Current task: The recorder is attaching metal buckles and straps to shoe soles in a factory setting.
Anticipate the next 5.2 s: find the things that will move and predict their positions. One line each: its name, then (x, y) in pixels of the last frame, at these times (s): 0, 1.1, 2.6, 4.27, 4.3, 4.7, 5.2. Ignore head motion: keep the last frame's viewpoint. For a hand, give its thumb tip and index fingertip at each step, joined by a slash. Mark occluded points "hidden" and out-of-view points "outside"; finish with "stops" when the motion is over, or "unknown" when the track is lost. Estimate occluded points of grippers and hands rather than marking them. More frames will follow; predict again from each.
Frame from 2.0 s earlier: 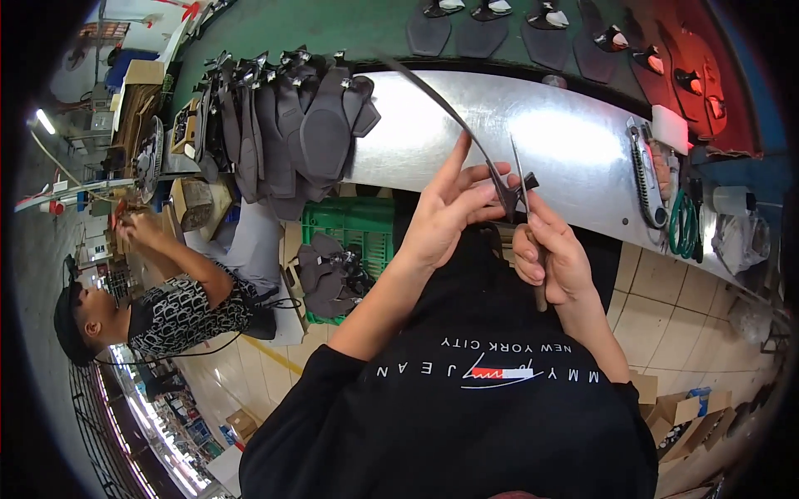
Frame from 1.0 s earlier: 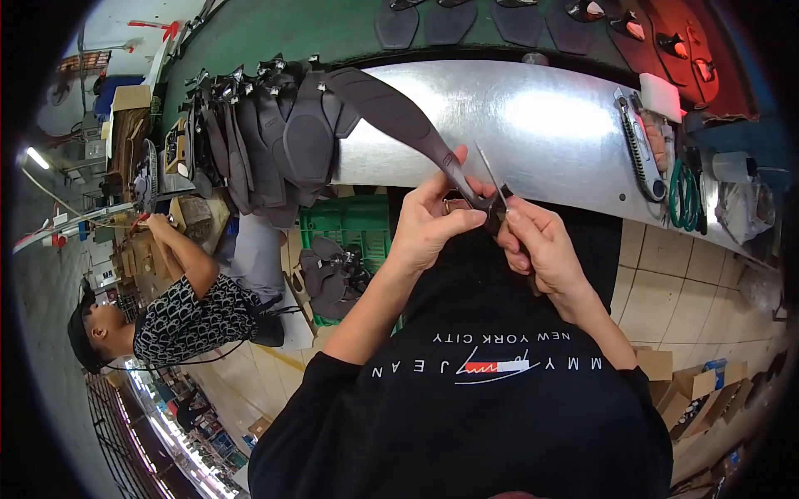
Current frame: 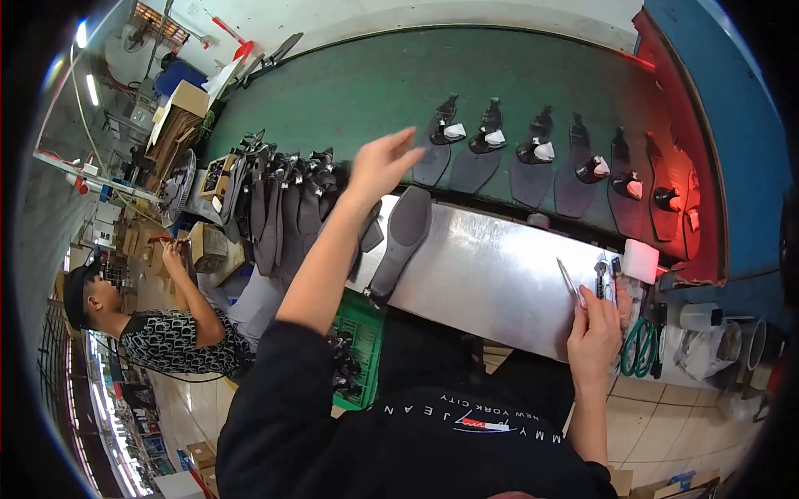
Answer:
wooden-handled awl: (578, 303) hidden (570, 320) stops
dark shoe sole: (438, 148) (531, 300) (505, 359) (483, 348) (483, 349) (483, 355) (482, 355)
glossy black heel: (446, 132) (468, 307) (452, 341) (462, 348) (462, 349) (458, 346) (458, 343)
left hand: (413, 154)/(406, 139) (464, 306)/(476, 295) (437, 355)/(449, 327) (443, 349)/(468, 325) (444, 350)/(469, 325) (446, 349)/(467, 325) (448, 344)/(467, 322)
right hand: (582, 311)/(585, 291) (505, 346)/(519, 307) (479, 385)/(481, 352) (477, 370)/(474, 359) (477, 370)/(473, 359) (470, 378)/(466, 363) (464, 374)/(469, 363)

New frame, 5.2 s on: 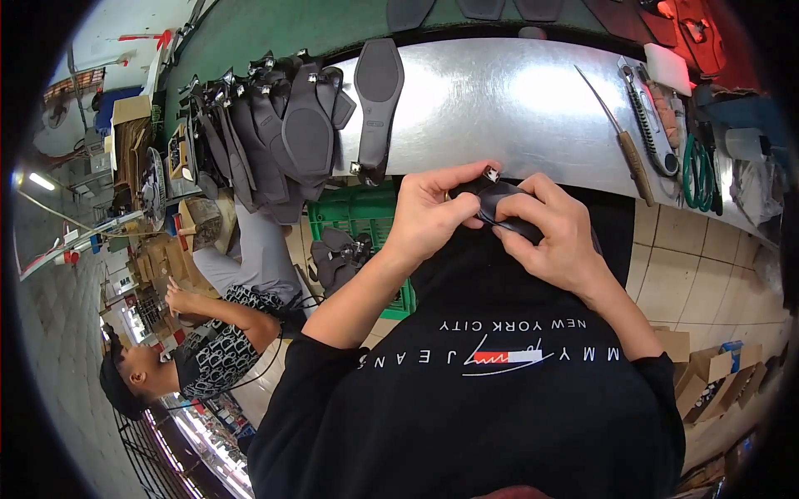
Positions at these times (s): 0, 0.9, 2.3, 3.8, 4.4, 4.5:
wooden-handled awl: (621, 132) (621, 132) (609, 113) (509, 207) (481, 234) (495, 204)
dark shoe sole: (518, 215) (522, 223) (466, 130) (536, 151) (507, 103) (432, 91)
glossy black heel: (487, 191) (479, 213) (415, 192) (434, 190) (422, 186) (439, 201)
left hand: (475, 198)/(491, 164) (468, 193)/(492, 189) (404, 169)/(415, 155) (377, 156)/(456, 164) (362, 142)/(432, 153) (390, 138)/(438, 154)
right hand: (507, 232)/(508, 215) (506, 222)/(522, 215) (616, 125)/(615, 106) (505, 205)/(480, 192) (491, 234)/(485, 231) (497, 216)/(496, 210)

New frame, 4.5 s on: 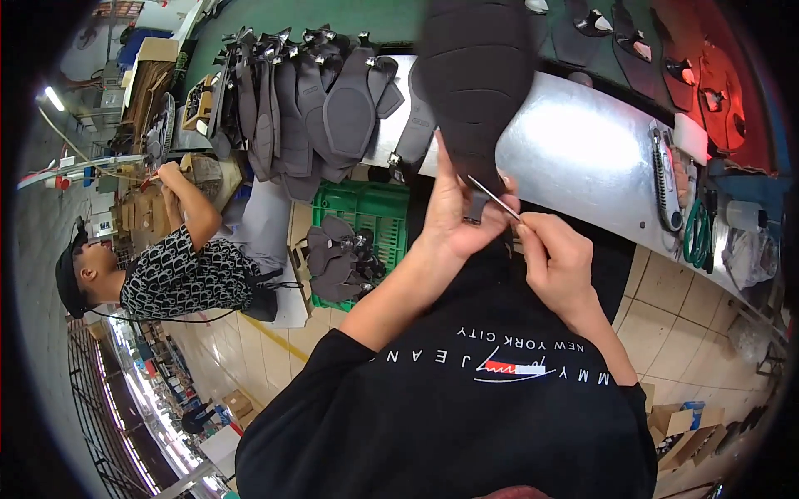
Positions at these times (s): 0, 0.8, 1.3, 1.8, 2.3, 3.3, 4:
wooden-handled awl: (523, 222) (486, 264) (580, 206) (636, 159) (641, 172) stops
dark shoe sole: (476, 106) (473, 105) (410, 80) stops
glossy black heel: (474, 207) (490, 201) hidden hidden hidden (376, 144) (376, 144)
dark shoe sole: (462, 17) (462, 17) (462, 17) (462, 17) outside (553, 220) (548, 232)
glossy black heel: outside outside outside outside outside (505, 198) (505, 199)
left hand: (436, 137)/(478, 164) (445, 128)/(487, 166) (389, 93)/(373, 100) outside outside (494, 200)/(501, 168) (490, 205)/(501, 173)
right hand: (520, 233)/(522, 228) (495, 260)/(497, 260) (585, 213)/(580, 210) (635, 174)/(638, 147) (651, 181)/(663, 148) (553, 253)/(565, 201) (549, 261)/(557, 212)

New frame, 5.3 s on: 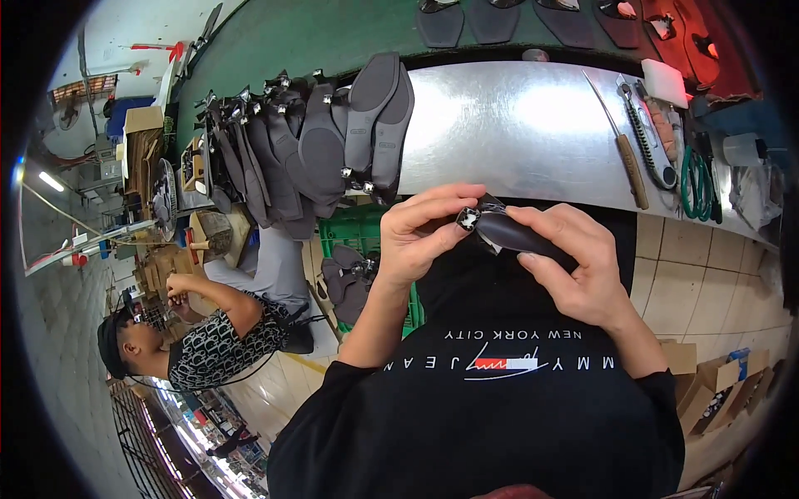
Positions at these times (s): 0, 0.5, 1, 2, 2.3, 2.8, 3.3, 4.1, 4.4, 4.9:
dark shoe sole: (531, 238) (529, 237) (539, 222) (540, 215) (545, 214) (544, 220) (546, 212) (537, 244) (588, 314) (625, 230)
glossy black heel: (481, 218) (485, 220) (498, 222) (506, 225) (514, 230) (514, 243) (515, 230) (487, 255) (501, 317) (503, 211)
left hand: (463, 230)/(472, 200) (468, 236)/(479, 202) (473, 227)/(488, 189) (479, 228)/(495, 192) (488, 232)/(503, 198) (499, 238)/(510, 213) (518, 257)/(519, 185) (496, 288)/(512, 239) (495, 351)/(521, 299) (519, 255)/(506, 209)
right hand: (531, 259)/(520, 212) (527, 251)/(518, 210) (530, 237)/(522, 202) (541, 214)/(524, 211) (550, 202)/(531, 211) (543, 210)/(527, 220) (546, 205)/(527, 209) (544, 268)/(521, 258) (596, 344)/(565, 313) (638, 181)/(605, 165)

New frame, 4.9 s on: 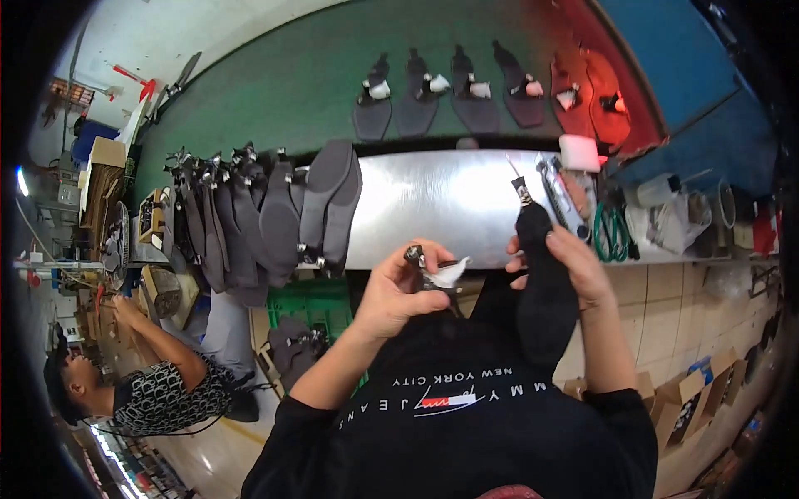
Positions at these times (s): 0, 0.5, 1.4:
dark shoe sole: (544, 277) (498, 198) hidden
glossy black heel: (436, 271) (507, 204) hidden
left hand: (452, 306)/(438, 271) (496, 234)/(493, 201) (410, 258)/(409, 240)
right hand: (550, 235)/(522, 227) (539, 179)/(535, 157) unknown

